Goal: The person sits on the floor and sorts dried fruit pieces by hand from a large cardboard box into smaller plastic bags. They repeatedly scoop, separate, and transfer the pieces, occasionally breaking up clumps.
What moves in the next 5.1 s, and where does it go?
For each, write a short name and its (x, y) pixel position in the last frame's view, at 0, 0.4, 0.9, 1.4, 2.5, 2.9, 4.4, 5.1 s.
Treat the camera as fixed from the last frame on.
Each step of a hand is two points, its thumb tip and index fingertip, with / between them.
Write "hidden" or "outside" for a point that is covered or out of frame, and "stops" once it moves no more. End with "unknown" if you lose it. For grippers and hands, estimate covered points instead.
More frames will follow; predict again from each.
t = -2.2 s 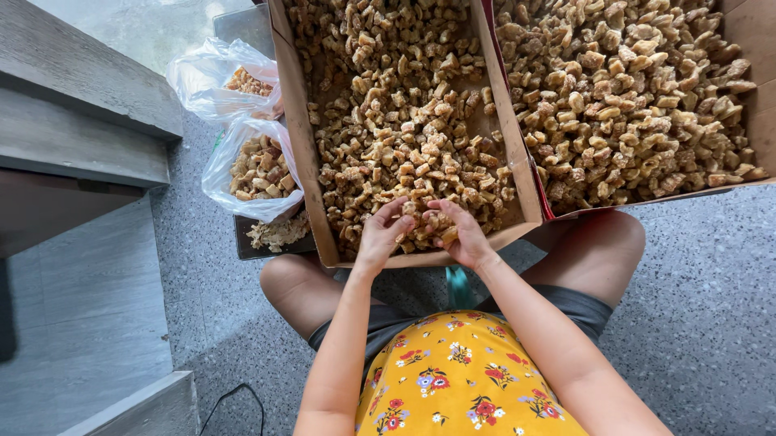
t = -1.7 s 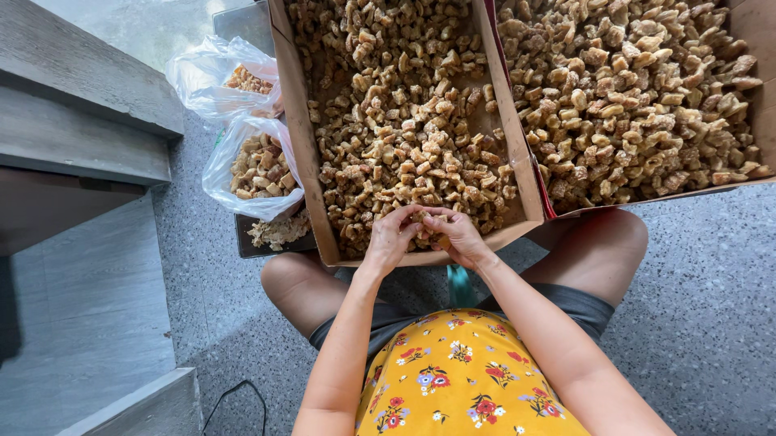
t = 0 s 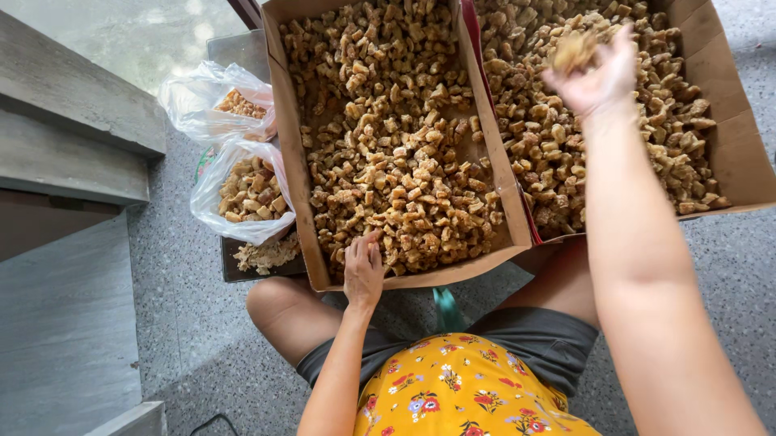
handful of dried fruit pieces: hidden hidden hidden (400, 234) (416, 246) (425, 245) (455, 235) (435, 236)
left hand: (375, 246)/(374, 232) (368, 242)/(366, 230) (397, 258)/(406, 235) (393, 247)/(397, 216) (405, 234)/(407, 233) (405, 233)/(414, 232) (397, 235)/(396, 217) (412, 234)/(416, 202)
right hand: (623, 10)/(581, 30) (525, 140)/(520, 144) (454, 220)/(446, 218) (444, 221)/(423, 220) (422, 237)/(414, 232) (432, 229)/(422, 229) (485, 209)/(453, 211) (457, 208)/(425, 207)

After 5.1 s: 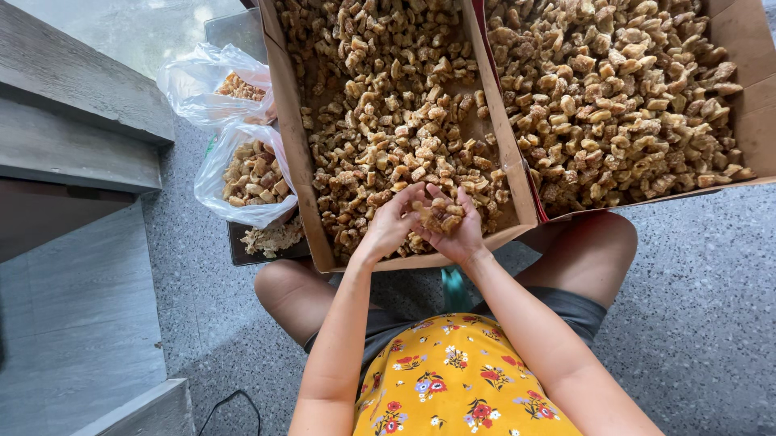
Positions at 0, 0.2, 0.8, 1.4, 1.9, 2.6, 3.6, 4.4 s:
handful of dried fruit pieces: (441, 217) (444, 217) (452, 220) (439, 225) (437, 228) (437, 230) (453, 218) (473, 189)
left hand: (418, 215)/(421, 182) (423, 221)/(433, 182) (408, 196)/(419, 183) (401, 208)/(408, 193) (403, 205)/(413, 199) (422, 203)/(417, 196) (447, 232)/(458, 203) (376, 232)/(377, 220)
right hand: (463, 188)/(431, 187) (466, 189)/(436, 188) (467, 195)/(458, 196) (448, 204)/(435, 201) (447, 199)/(431, 197) (442, 202)/(427, 204) (464, 193)/(433, 188) (501, 159)/(477, 161)

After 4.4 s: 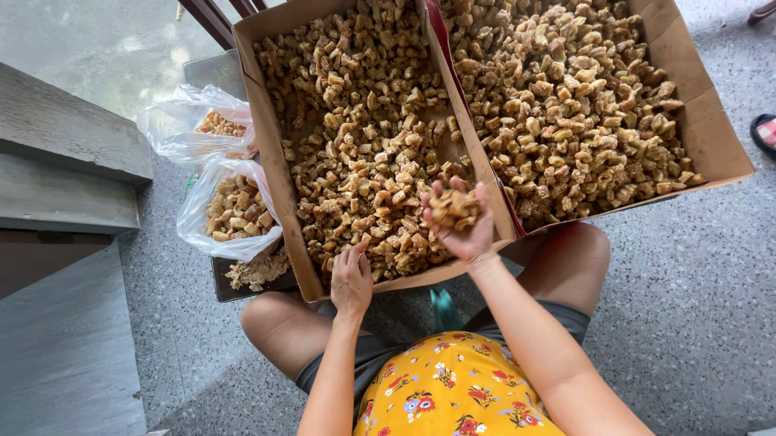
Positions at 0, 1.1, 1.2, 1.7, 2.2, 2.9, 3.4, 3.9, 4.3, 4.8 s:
handful of dried fruit pieces: hidden hidden hidden hidden hidden (402, 244) (396, 242) (418, 242) (428, 236) (432, 237)
left hand: (362, 257)/(362, 245) (386, 223)/(389, 204) (402, 207)/(415, 180) (401, 221)/(393, 191) (371, 227)/(375, 224) (388, 224)/(401, 238) (403, 251)/(392, 223) (408, 257)/(414, 224) (397, 207)/(396, 189) (371, 219)/(374, 208)
right hand: (478, 179)/(455, 181) (458, 212)/(456, 210) (455, 215)/(452, 212) (447, 215)/(443, 214) (419, 222)/(414, 215) (416, 226)/(409, 225) (413, 232)/(403, 228) (438, 213)/(411, 222) (442, 210)/(422, 218) (439, 217)/(433, 221)

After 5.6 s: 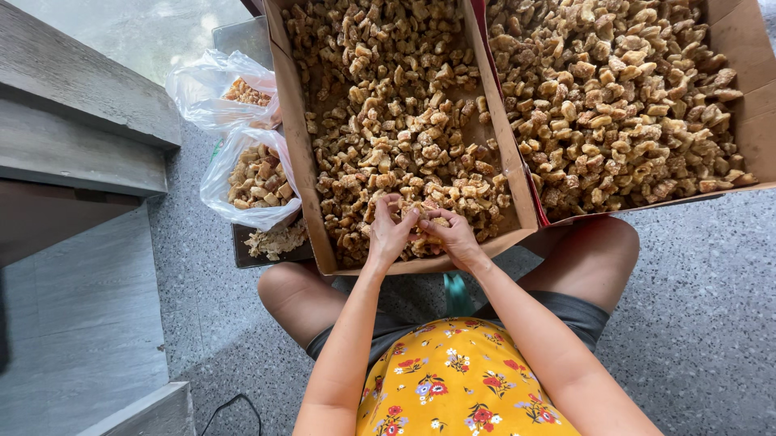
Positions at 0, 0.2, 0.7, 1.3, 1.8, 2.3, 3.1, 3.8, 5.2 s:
handful of dried fruit pieces: (434, 230) (434, 232) (431, 235) (438, 236) (441, 234) (435, 234) (438, 224) (493, 174) hidden
left hand: (415, 211)/(397, 198) (421, 206)/(410, 194) (402, 207)/(411, 206) (422, 211)/(419, 192) (401, 202)/(418, 197) (415, 207)/(411, 192) (425, 210)/(427, 186) (395, 218)/(395, 204) (406, 207)/(414, 217)
right hand: (425, 221)/(422, 218) (423, 226)/(420, 223) (429, 227)/(425, 223) (435, 208)/(420, 208) (435, 215)/(430, 209) (427, 215)/(419, 212) (454, 196)/(429, 199) (510, 151)/(497, 154) (423, 220)/(420, 215)

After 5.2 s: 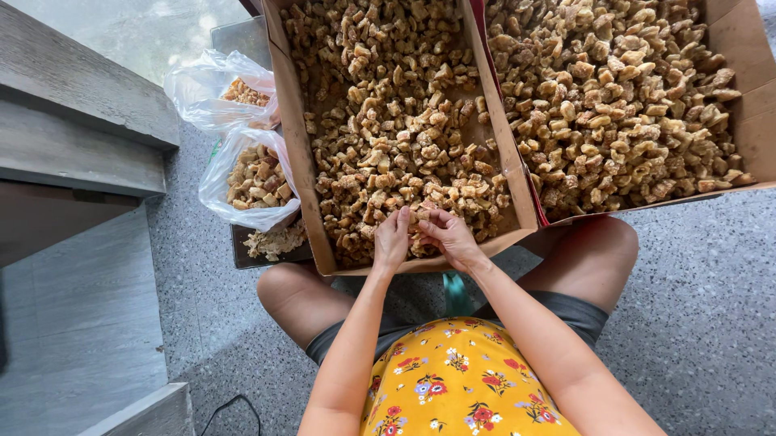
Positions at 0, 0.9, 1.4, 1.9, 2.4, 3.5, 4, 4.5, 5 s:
handful of dried fruit pieces: (418, 218) (421, 218) (425, 225) (431, 229) (428, 233) (431, 232) (434, 229) (437, 234) (430, 229)
left hand: (406, 207)/(413, 217) (409, 216)/(413, 216) (416, 221)/(421, 218) (424, 220)/(420, 215) (419, 223)/(417, 215) (423, 216)/(427, 215) (406, 207)/(418, 204) (413, 207)/(421, 217) (406, 207)/(411, 213)
right hand: (423, 220)/(419, 215) (431, 221)/(424, 207) (438, 209)/(431, 217) (437, 212)/(430, 222) (433, 211)/(426, 229) (435, 209)/(431, 233) (445, 206)/(431, 220) (442, 207)/(434, 230) (439, 211)/(425, 211)

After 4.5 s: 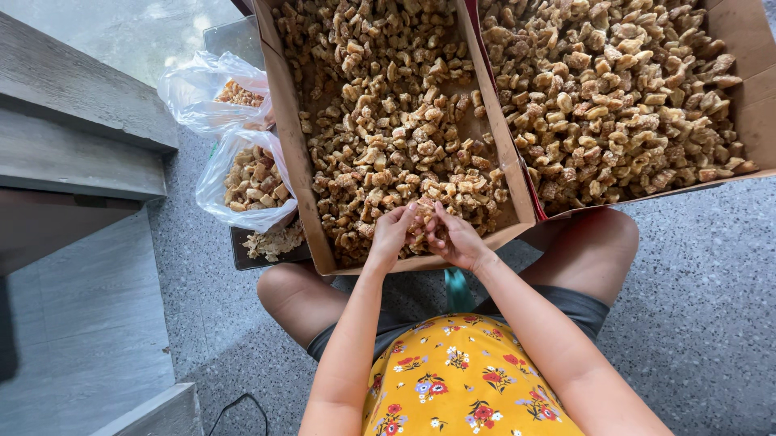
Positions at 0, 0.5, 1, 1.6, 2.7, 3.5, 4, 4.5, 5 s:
handful of dried fruit pieces: (436, 230) (430, 225) (429, 228) (434, 231) (452, 225) (453, 218) (434, 213) (441, 219) (446, 215)
tan dried fruit piece: hidden hidden hidden hidden hidden hidden hidden (397, 158) (390, 177)
left hand: (412, 204)/(420, 214) (405, 204)/(410, 210) (422, 216)/(420, 208) (438, 219)/(431, 212) (448, 217)/(451, 205) (372, 184)/(372, 170) (408, 185)/(410, 166) (405, 160)/(395, 149) (376, 177)/(390, 176)
right hand: (441, 203)/(433, 227) (438, 208)/(424, 207) (438, 203)/(425, 226) (440, 206)/(436, 226) (467, 193)/(445, 205) (466, 196)/(451, 197) (449, 181)/(429, 183) (461, 192)/(438, 193) (462, 190)/(442, 192)

